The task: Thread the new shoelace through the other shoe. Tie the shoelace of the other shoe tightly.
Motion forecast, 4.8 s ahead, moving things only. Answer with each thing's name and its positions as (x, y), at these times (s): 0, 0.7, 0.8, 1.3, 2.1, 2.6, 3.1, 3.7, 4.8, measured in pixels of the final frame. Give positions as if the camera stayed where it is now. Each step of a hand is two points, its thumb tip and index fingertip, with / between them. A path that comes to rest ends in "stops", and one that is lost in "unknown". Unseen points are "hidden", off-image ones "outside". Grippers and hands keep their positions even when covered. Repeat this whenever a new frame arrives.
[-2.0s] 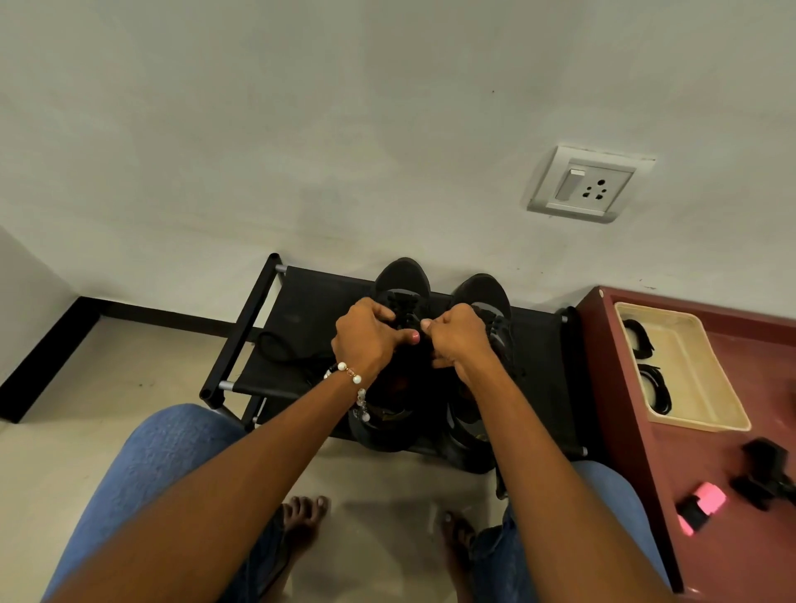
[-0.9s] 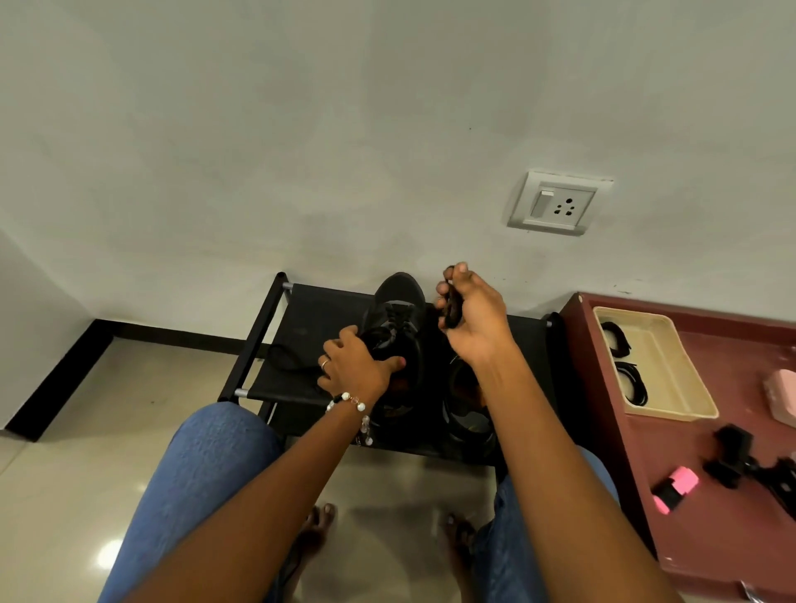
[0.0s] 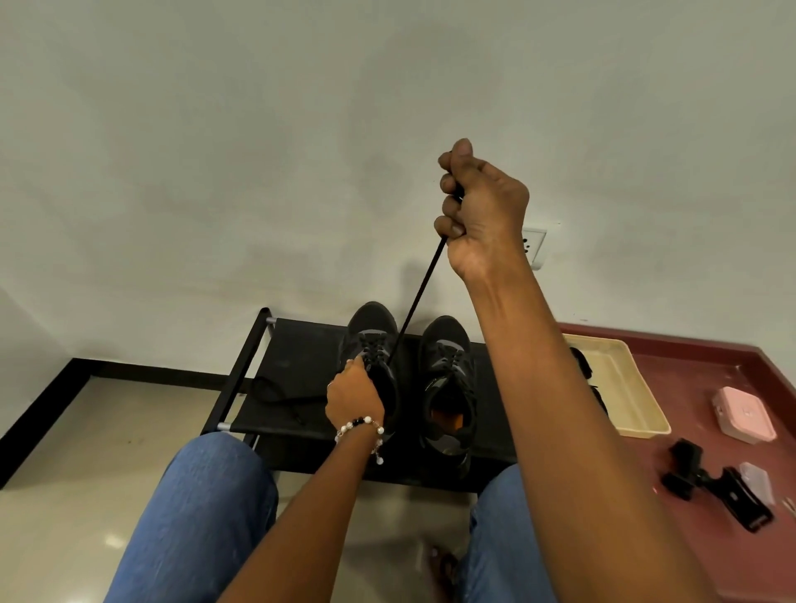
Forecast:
black shoelace: (419, 295) (382, 350) (379, 357) (375, 360) (372, 364) (376, 338) (383, 267) (394, 216) (391, 192)
left hand: (361, 372)/(359, 352) (379, 379)/(365, 359) (372, 371)/(366, 360) (360, 357)/(350, 369) (341, 366)/(335, 372) (362, 288)/(367, 304) (377, 131)/(379, 143) (392, 67)/(400, 43) (407, 52)/(385, 21)
right hand: (455, 144)/(437, 166) (396, 342)/(419, 351) (409, 352)/(424, 347) (397, 363)/(398, 372) (404, 364)/(411, 375) (393, 292)/(396, 310) (414, 168)/(416, 180) (441, 54)/(435, 51) (397, 14)/(406, 27)

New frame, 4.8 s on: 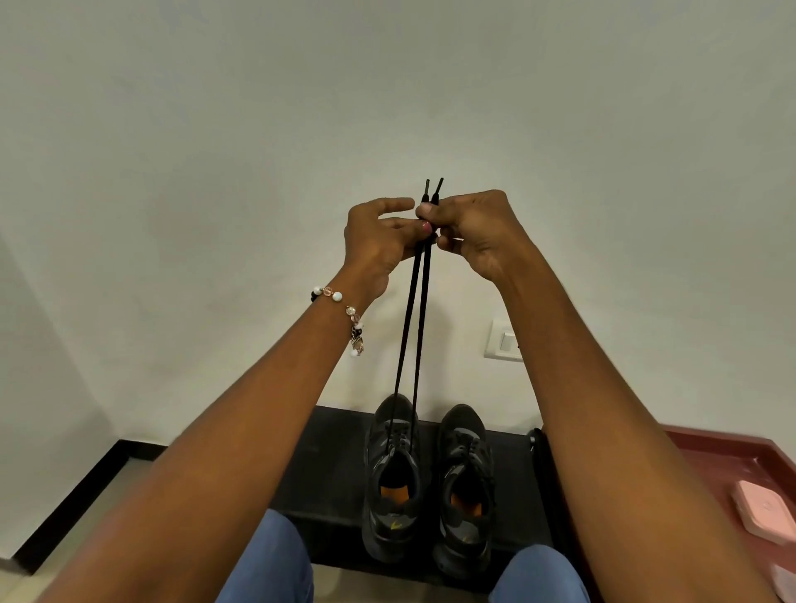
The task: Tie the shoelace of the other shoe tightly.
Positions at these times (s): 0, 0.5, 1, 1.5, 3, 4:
black shoelace: (415, 317) (415, 311) (410, 312) (408, 314) (412, 307) (402, 358)
left hand: (426, 233)/(412, 212) (424, 220)/(426, 226) (428, 230)/(427, 229) (425, 239)/(407, 220) (413, 229)/(408, 239) (373, 326)/(384, 339)
right hand: (420, 215)/(426, 220) (440, 209)/(432, 216) (444, 220)/(436, 216) (414, 265)/(433, 217) (428, 241)/(432, 240) (447, 338)/(447, 340)

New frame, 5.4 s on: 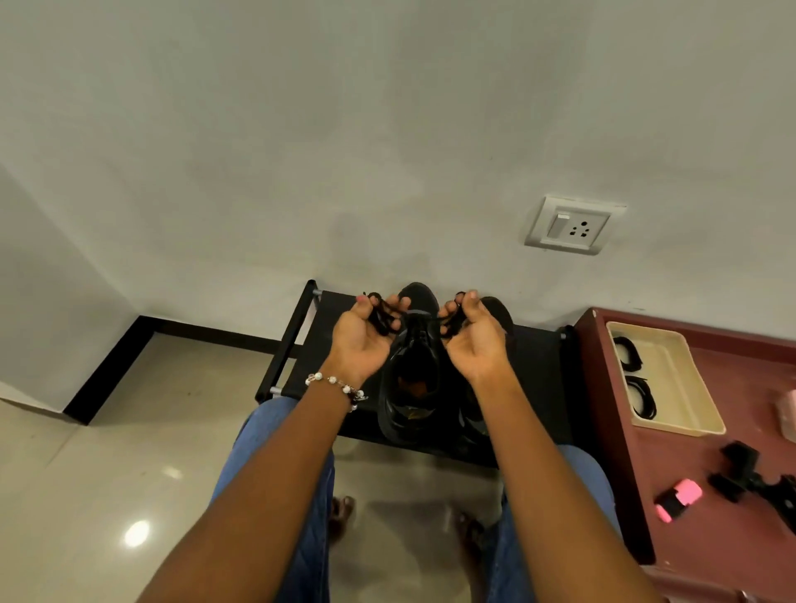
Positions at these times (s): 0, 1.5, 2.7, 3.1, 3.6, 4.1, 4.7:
black shoelace: (418, 321) (413, 338) (420, 331) (424, 320) (425, 323) (416, 323) (427, 323)
left hand: (367, 296)/(378, 300) (374, 323)/(356, 321) (407, 317)/(416, 325) (408, 320)/(418, 311) (418, 319)/(416, 317) (417, 314)/(416, 315) (420, 326)/(418, 318)
right hand: (465, 291)/(456, 299) (453, 329)/(466, 315) (436, 319)/(428, 331) (437, 321)/(427, 308) (433, 318)/(434, 316) (419, 324)/(413, 319) (431, 311)/(431, 315)

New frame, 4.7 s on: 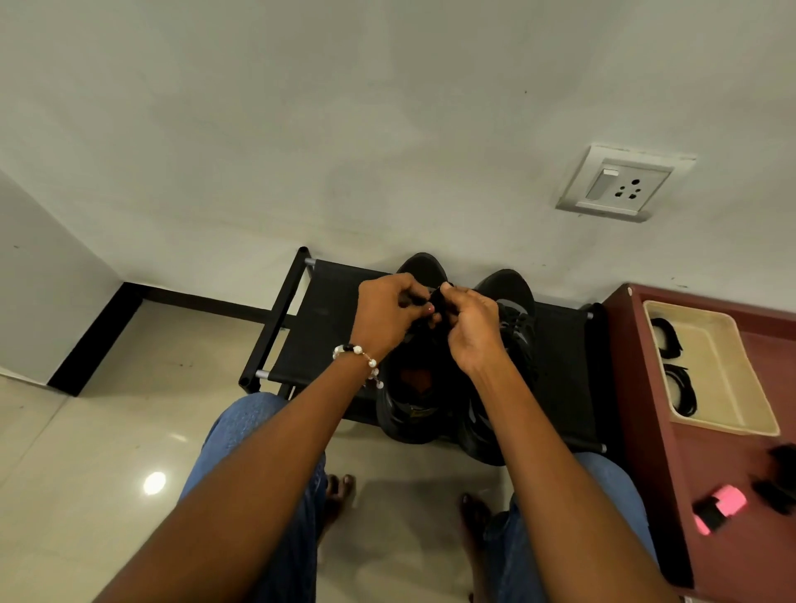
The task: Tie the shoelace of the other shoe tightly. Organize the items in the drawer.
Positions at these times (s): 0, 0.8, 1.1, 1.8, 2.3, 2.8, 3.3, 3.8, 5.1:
black shoelace: (435, 303) (426, 312) (423, 311) (419, 325) (418, 329) (418, 338) (423, 344) hidden hidden
left hand: (427, 306)/(425, 296) (415, 302)/(420, 322) (414, 303)/(424, 315) (374, 309)/(375, 312) (373, 325)/(378, 320) (403, 349)/(386, 325) (413, 352)/(398, 343) (478, 330)/(471, 321) outside
right hand: (440, 288)/(440, 293) (438, 318)/(422, 300) (414, 320)/(415, 293) (470, 319)/(466, 328) (463, 336)/(465, 324) (439, 356)/(444, 357) (442, 361)/(449, 363) (496, 352)/(501, 371) outside

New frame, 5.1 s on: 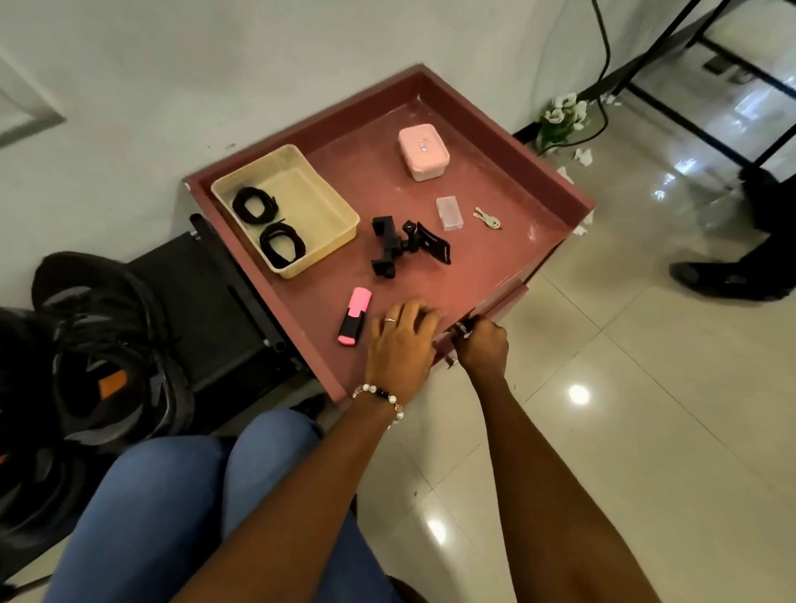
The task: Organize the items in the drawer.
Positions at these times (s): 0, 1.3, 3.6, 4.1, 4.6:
maroon drawer: (479, 323) (512, 383) stops
black phone mount clamp: (409, 244) (409, 244) (460, 406) stops
left hand: (426, 364)/(434, 322) (437, 393)/(447, 359) (353, 400)/(353, 413) (475, 344)/(486, 353) (463, 231)/(434, 208)
right hand: (455, 334)/(465, 331) (571, 442)/(572, 434) (488, 406)/(485, 398) (522, 313)/(515, 315) (481, 221)/(488, 211)

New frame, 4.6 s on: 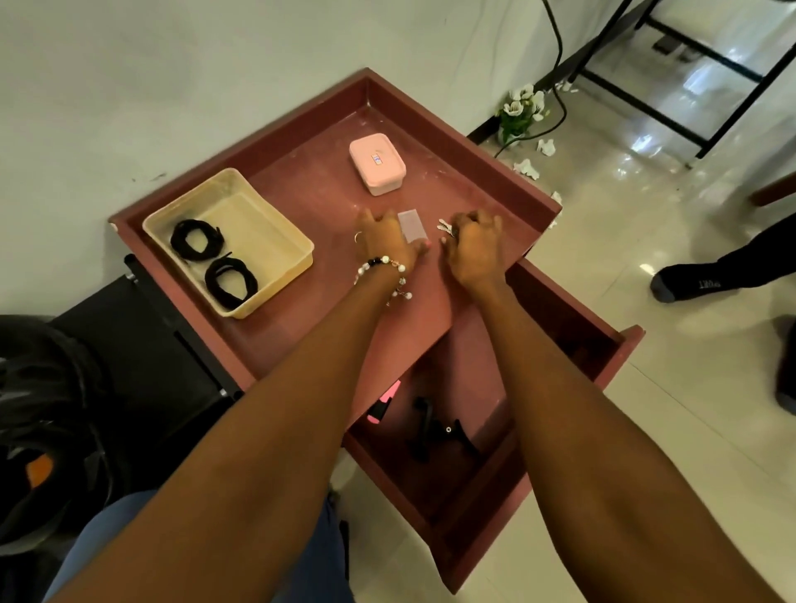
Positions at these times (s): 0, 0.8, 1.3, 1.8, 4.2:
small clear plastic case: (412, 226) (492, 344) (449, 355) stops
silver keys: (448, 229) (515, 323) (500, 358) (486, 391) (486, 391)
small pink lidded box: (377, 163) (377, 163) (377, 163) (377, 163) (495, 334)
left hand: (428, 246)/(395, 224) (495, 370)/(484, 314) (449, 347)/(440, 338) (475, 387)/(475, 371) (419, 314)/(435, 309)
right hand: (446, 234)/(452, 222) (513, 320)/(511, 324) unknown

